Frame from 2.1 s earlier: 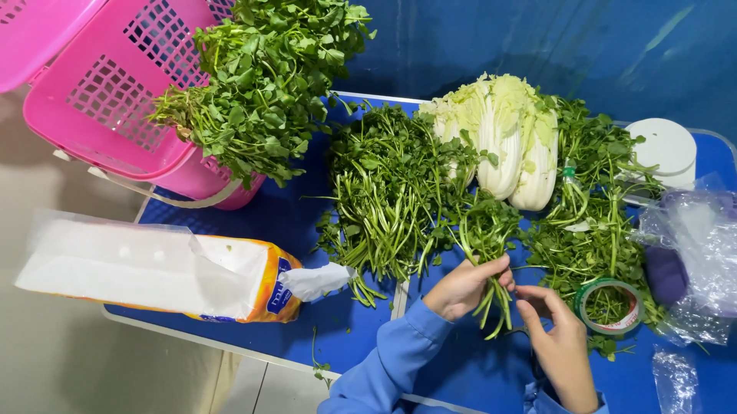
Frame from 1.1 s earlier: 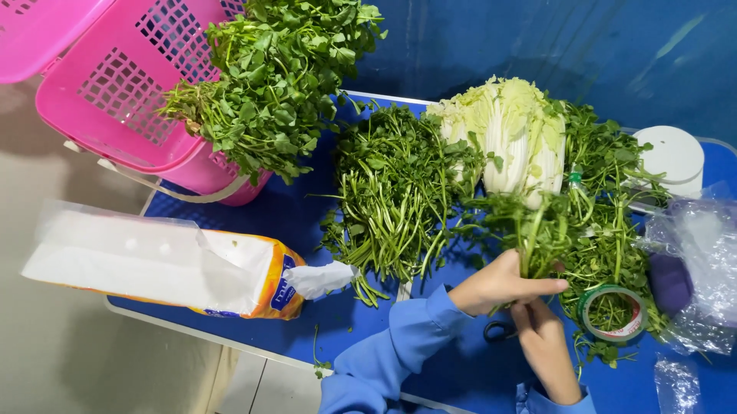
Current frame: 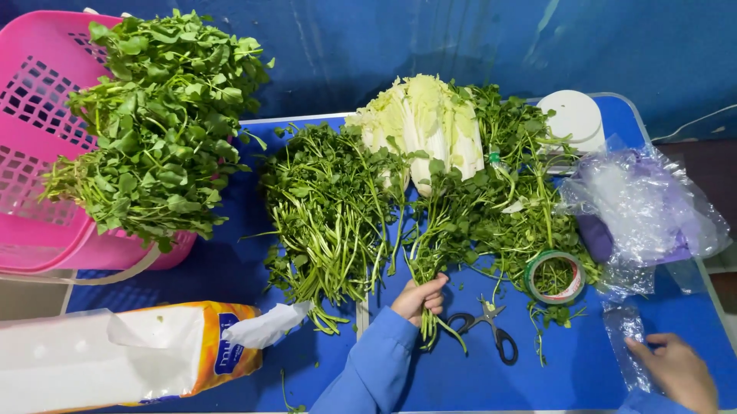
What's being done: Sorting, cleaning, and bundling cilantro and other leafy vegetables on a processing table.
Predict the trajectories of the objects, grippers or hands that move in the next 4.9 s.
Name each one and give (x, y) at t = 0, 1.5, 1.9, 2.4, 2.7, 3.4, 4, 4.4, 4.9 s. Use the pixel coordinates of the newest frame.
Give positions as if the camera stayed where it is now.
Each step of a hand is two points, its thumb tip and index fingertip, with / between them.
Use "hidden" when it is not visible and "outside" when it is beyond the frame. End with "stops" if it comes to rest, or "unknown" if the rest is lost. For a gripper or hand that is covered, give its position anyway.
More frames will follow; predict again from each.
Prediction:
strip of clear plastic wrap: (628, 345) (427, 293) (427, 299) (430, 299) (429, 296) (450, 286) (453, 291) (439, 294) (439, 298)
left hand: (446, 279)/(442, 281) (436, 274)/(449, 276) (413, 268)/(449, 273) (435, 297)/(452, 269) (433, 289)/(449, 266) (440, 295)/(453, 270) (437, 294)/(442, 286) (431, 287)/(435, 285) (443, 287)/(444, 288)
right hand: (626, 332)/(655, 342) (449, 298)/(440, 296) (446, 302)/(437, 300) (449, 303)/(436, 296) (451, 304)/(441, 295) (463, 296)/(460, 296) (459, 307)/(456, 303) (452, 309)/(453, 308) (451, 293)/(456, 293)

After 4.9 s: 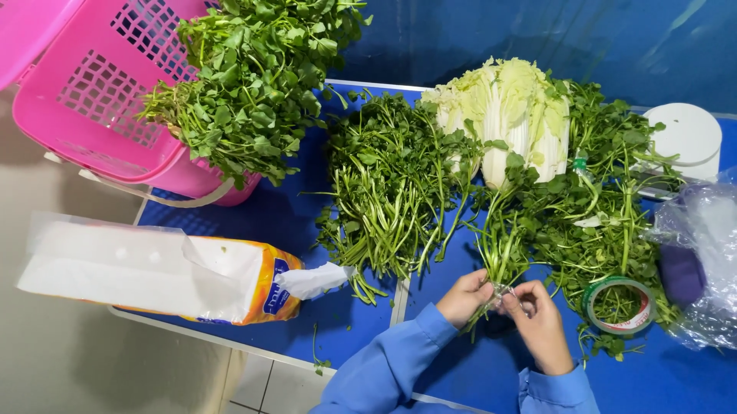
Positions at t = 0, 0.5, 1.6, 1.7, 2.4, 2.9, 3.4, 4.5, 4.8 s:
left hand: (496, 287)/(496, 288) (495, 289)/(502, 287) (491, 281)/(480, 286) (490, 280)/(482, 286) (487, 282)/(489, 280) stops
right hand: (507, 295)/(512, 296) (503, 297)/(506, 300) (492, 295)/(489, 294) (492, 296)/(488, 291) (497, 295)/(501, 300) (495, 296)/(496, 290) (511, 294)/(513, 313) (509, 308)/(516, 308) (499, 303)/(499, 303)

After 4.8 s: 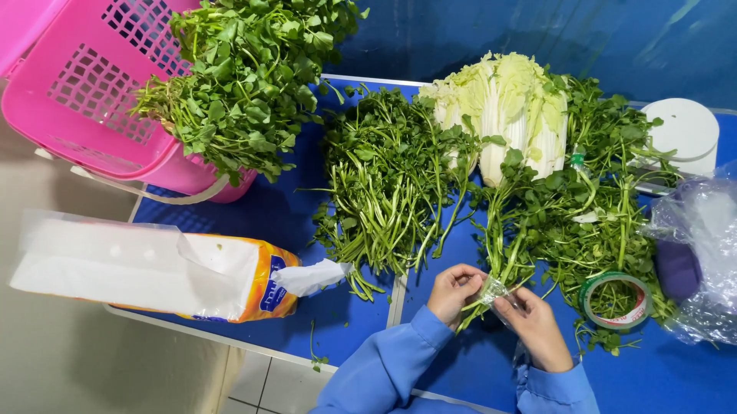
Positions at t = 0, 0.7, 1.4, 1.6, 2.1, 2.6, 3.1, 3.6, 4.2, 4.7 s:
small bunch of leafy greens: (508, 247) (507, 249) (506, 247) (506, 247) (509, 248) (509, 248) (509, 248) (507, 246) (516, 253) (522, 257)
left hand: (482, 276)/(483, 277) (480, 278)/(465, 262) (485, 281)/(482, 278) (482, 282)/(484, 279) (486, 281)/(490, 282) (498, 296)/(491, 283) (495, 294)/(490, 286) (483, 280)/(484, 279) (489, 294)/(489, 294) (494, 301)/(498, 299)

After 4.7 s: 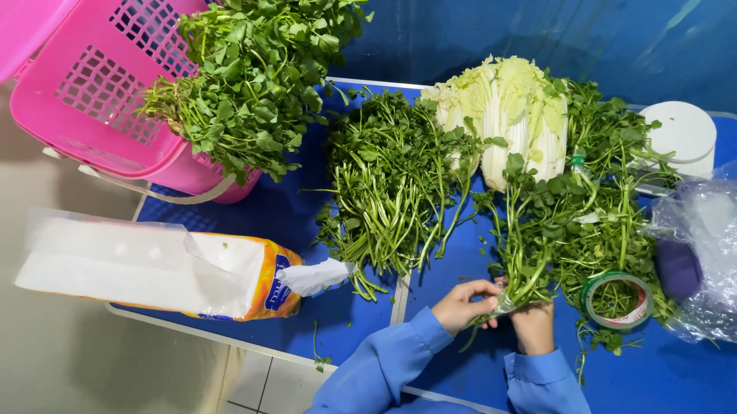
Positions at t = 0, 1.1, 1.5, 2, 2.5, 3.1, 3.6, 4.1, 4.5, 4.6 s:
small bunch of leafy greens: (525, 256) (524, 255) (523, 251) (521, 249) (520, 248) (510, 247) (512, 242) (509, 244) (516, 248) (516, 249)
strip of clear plastic wrap: (503, 304) (479, 265) (476, 268) (472, 266) (470, 264) (462, 264) (466, 298) (475, 312) (482, 317) (485, 321)
left hand: (497, 300)/(502, 299) (492, 294)/(470, 278) (488, 288)/(489, 276) (484, 285)/(485, 275) (481, 285)/(483, 274) (480, 289)/(481, 279) (486, 299)/(483, 293) (481, 283)/(476, 261) (495, 290)/(499, 278) (497, 296)/(502, 287)
right hand: (500, 296)/(499, 284) (501, 307)/(494, 300) (519, 288)/(516, 281) (593, 281)/(604, 281) (599, 265)/(601, 239) (525, 282)/(522, 267) (479, 292)/(475, 294) (495, 314)/(481, 317) (500, 321)/(483, 327) (498, 325)/(485, 332)

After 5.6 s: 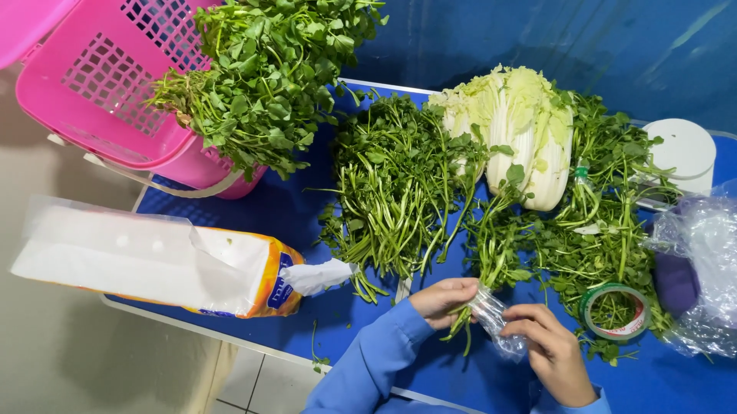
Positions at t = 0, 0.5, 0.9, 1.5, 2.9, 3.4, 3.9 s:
strip of clear plastic wrap: (497, 322) (501, 318) (495, 311) (497, 302) (491, 304) (490, 300) (474, 279)
left hand: (478, 291)/(485, 298) (479, 296)/(479, 295) (474, 290)/(473, 294) (475, 287)/(473, 289) (490, 299)/(495, 294) (492, 304)/(482, 277) (488, 295)/(472, 267)
right hand: (526, 329)/(501, 336) (545, 346)/(508, 329) (519, 327)/(504, 317) (518, 312)/(519, 310) (500, 294)/(501, 291) (486, 299)/(493, 287) (488, 298)/(481, 294)

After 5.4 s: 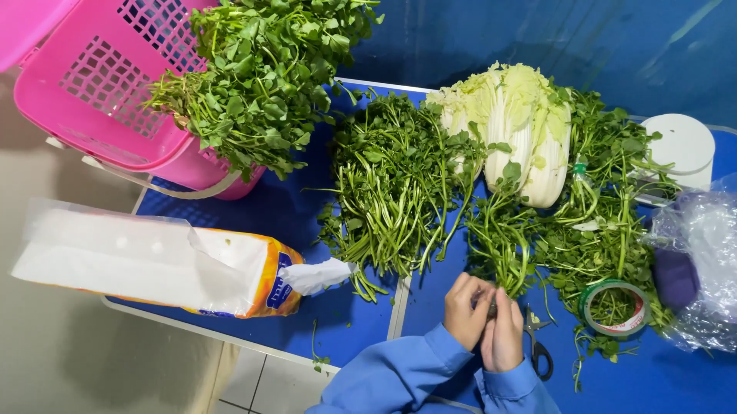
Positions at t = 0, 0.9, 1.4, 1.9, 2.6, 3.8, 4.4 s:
small bunch of leafy greens: (504, 253) (508, 256) (508, 252) (506, 251) (499, 250) (491, 244) (489, 243)
left hand: (493, 292)/(489, 298) (492, 297)/(486, 308) (487, 301)/(497, 293) (494, 308)/(489, 289) (495, 302)/(500, 302) (490, 285)/(490, 293) (486, 290)/(484, 284)
right hand: (503, 292)/(489, 295) (505, 288)/(496, 293) (511, 287)/(504, 289) (504, 286)/(494, 280) (523, 304)/(521, 303) (505, 293)/(507, 293) (506, 288)/(507, 291)

